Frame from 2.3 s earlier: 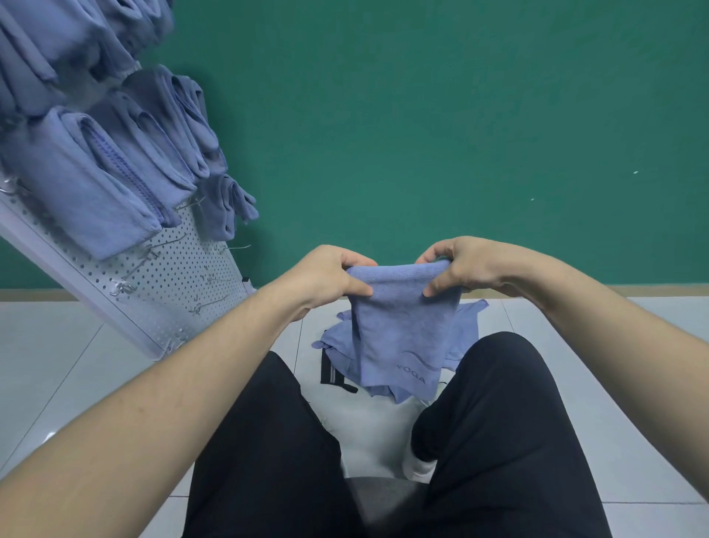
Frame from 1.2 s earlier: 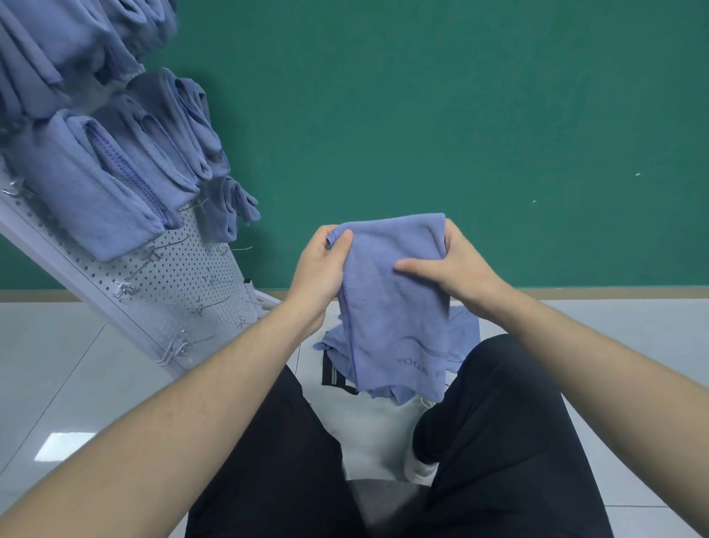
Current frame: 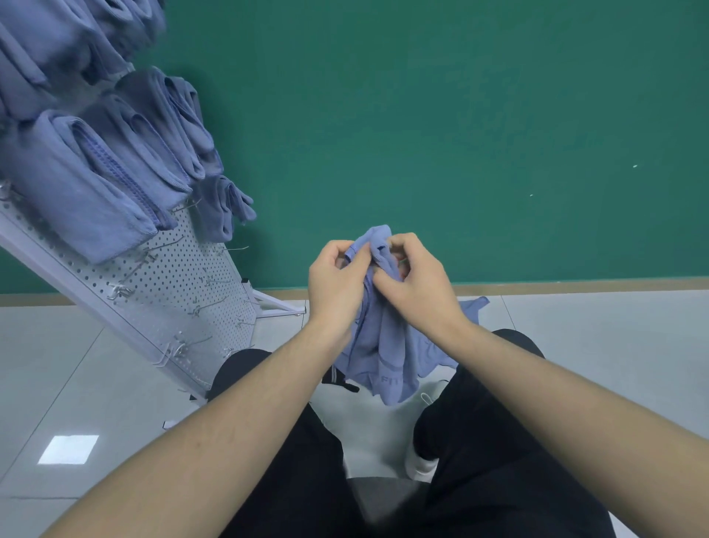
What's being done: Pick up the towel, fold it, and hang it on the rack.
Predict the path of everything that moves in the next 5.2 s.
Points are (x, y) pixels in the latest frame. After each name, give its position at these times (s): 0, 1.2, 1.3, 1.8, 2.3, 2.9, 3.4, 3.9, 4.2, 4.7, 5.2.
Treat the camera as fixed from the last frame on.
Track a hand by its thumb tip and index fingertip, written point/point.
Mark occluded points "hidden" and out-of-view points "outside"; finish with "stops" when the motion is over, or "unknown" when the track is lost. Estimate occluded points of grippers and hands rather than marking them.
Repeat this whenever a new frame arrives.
blue microfiber towel: (379, 305) (359, 285) (360, 289) (333, 277) (301, 259) (245, 203) (212, 182) (207, 196) (206, 205) stops
left hand: (368, 249)/(366, 255) (295, 242)/(313, 238) (288, 263)/(298, 250) (289, 271)/(287, 253) (310, 273)/(295, 273) (240, 221)/(237, 219) (202, 199)/(207, 197) (188, 202)/(196, 203) (183, 207)/(183, 213) (187, 227)/(175, 210) (197, 232)/(173, 222)
right hand: (375, 268)/(376, 254) (368, 291)/(366, 290) (370, 282)/(366, 279) (339, 274)/(341, 253) (311, 261)/(308, 243) (261, 207)/(259, 207) (214, 183)/(208, 181) (196, 185)/(194, 191) (208, 198)/(200, 200) (216, 226)/(210, 220) (192, 230)/(200, 231)

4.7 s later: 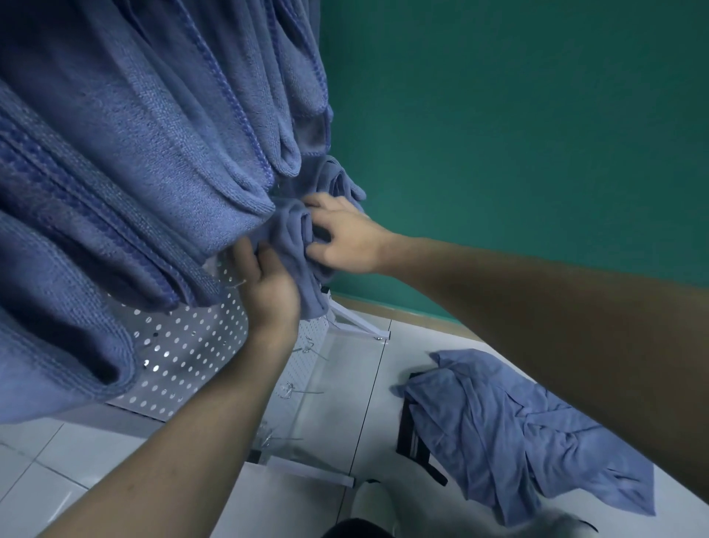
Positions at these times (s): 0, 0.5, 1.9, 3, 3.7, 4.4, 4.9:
blue microfiber towel: (294, 246) (294, 243) hidden hidden hidden (290, 276) (290, 276)
blue microfiber towel: (471, 427) (471, 427) (471, 427) (478, 423) (516, 388) (634, 450) outside
left hand: (259, 245)/(246, 212) (275, 249)/(242, 225) (476, 407)/(475, 399) (473, 366)/(473, 367) (513, 342)/(507, 335) (501, 332)/(507, 348) (552, 388)/(553, 366)
right hand: (307, 246)/(298, 228) (266, 251)/(280, 248) (518, 413)/(515, 408) (498, 391)/(503, 372) (567, 324)/(574, 335) outside outside

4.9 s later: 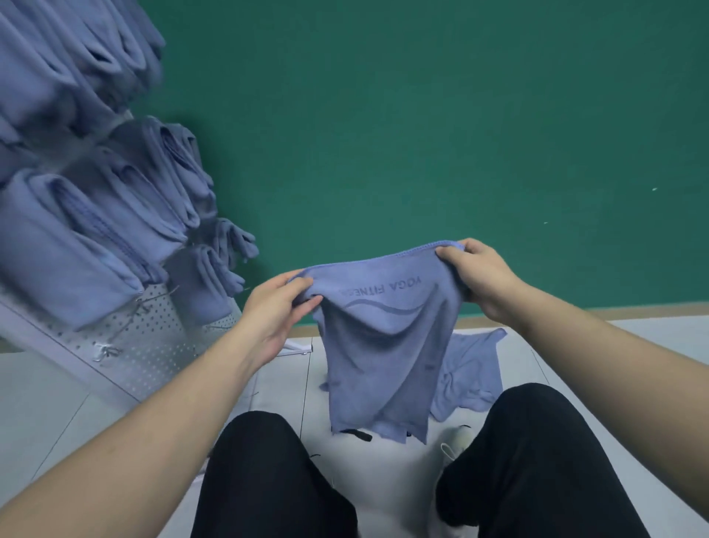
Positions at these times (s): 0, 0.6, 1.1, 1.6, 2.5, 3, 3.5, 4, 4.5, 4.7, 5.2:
blue microfiber towel: (383, 333) (383, 363) (381, 359) (389, 367) (385, 364) (385, 359) (387, 354) (383, 346) (378, 341) (397, 342) (407, 334)
left hand: (312, 280)/(314, 273) (357, 290)/(367, 288) (370, 300)/(382, 295) (366, 300)/(379, 296) (381, 305)/(391, 300) (350, 296)/(360, 309) (339, 296)/(339, 318) (332, 283)/(344, 303) (335, 249)/(355, 267) (393, 284)/(372, 269) (378, 249)/(367, 243)
right hand: (438, 248)/(444, 254) (373, 281)/(384, 292) (379, 299)/(383, 302) (379, 309)/(365, 306) (381, 302)/(386, 304) (402, 329)/(418, 331) (415, 316)/(428, 310) (405, 295)/(413, 281) (413, 253)/(418, 225) (418, 239)/(430, 215) (418, 277)/(406, 280)

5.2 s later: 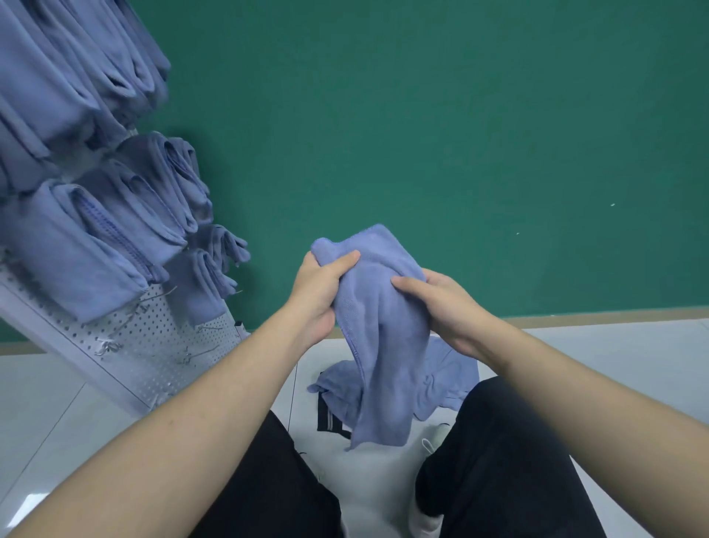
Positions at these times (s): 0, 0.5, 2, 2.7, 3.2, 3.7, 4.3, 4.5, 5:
blue microfiber towel: (383, 327) (389, 347) (409, 344) (379, 343) (385, 349) (381, 352) (383, 353) (384, 342) (390, 324)
left hand: (359, 254)/(350, 249) (372, 294)/(374, 289) (374, 318)/(380, 297) (348, 291)/(350, 278) (361, 305)/(363, 286) (358, 323)/(366, 295) (351, 319)/(365, 308) (354, 304)/(355, 306) (352, 263)/(346, 277)
right hand: (393, 278)/(383, 281) (394, 256)/(386, 275) (412, 278)/(410, 256) (403, 284)/(397, 278) (409, 282)/(397, 277) (399, 314)/(397, 302) (411, 319)/(409, 308) (411, 303)/(417, 301) (418, 249)/(423, 270)

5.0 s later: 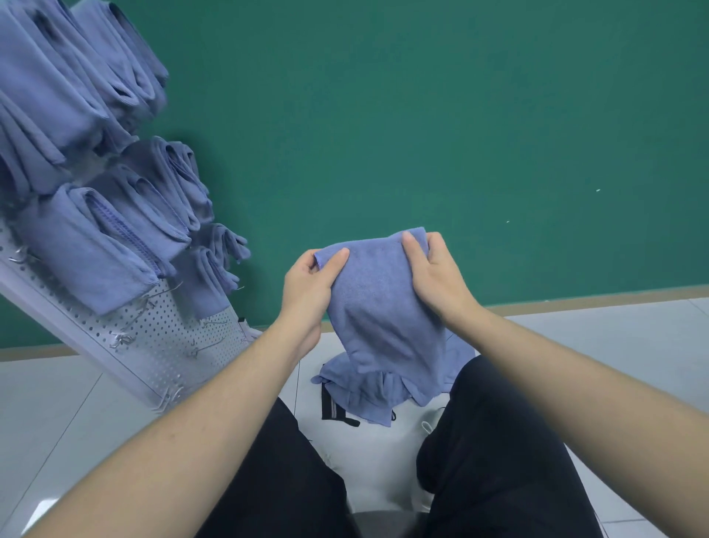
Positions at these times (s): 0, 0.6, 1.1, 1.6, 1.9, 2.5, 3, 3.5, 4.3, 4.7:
blue microfiber towel: (382, 305) (376, 326) (371, 340) (364, 344) (365, 345) (357, 325) (352, 325) (305, 325) (209, 301) (204, 311)
left hand: (345, 251)/(340, 264) (357, 292)/(347, 293) (351, 296)/(354, 300) (343, 286)/(353, 291) (335, 273)/(351, 278) (290, 278)/(313, 281) (328, 290)/(321, 269) (279, 302)/(280, 306) (172, 282)/(176, 277) unknown
right hand: (405, 235)/(411, 255) (378, 283)/(398, 283) (368, 305)/(364, 303) (375, 328)/(342, 306) (350, 316)/(370, 284) (352, 330)/(363, 322) (331, 330)/(337, 302) (290, 311)/(297, 303) (196, 268)/(197, 255) (185, 269)/(180, 269)

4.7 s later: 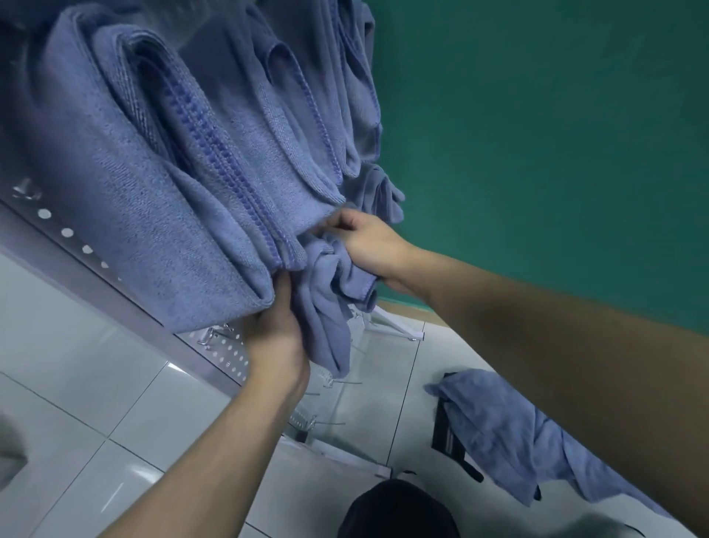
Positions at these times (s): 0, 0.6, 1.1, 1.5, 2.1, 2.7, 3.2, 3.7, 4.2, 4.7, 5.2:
blue microfiber towel: (329, 288) (329, 290) (332, 303) (329, 303) (316, 299) stops
blue microfiber towel: (498, 427) (498, 427) (498, 427) (498, 427) (498, 427) (498, 427) (498, 427) (499, 423) (507, 423) (542, 406) (591, 412)
right hand: (321, 235)/(313, 236) (336, 242)/(327, 241) (329, 287)/(313, 261) (302, 291)/(313, 280) (339, 341)/(349, 300) (547, 382)/(546, 357) (566, 405)/(556, 394) (518, 411)/(514, 400) (505, 396)/(509, 375) (566, 370)/(582, 368) (599, 353)/(640, 371)

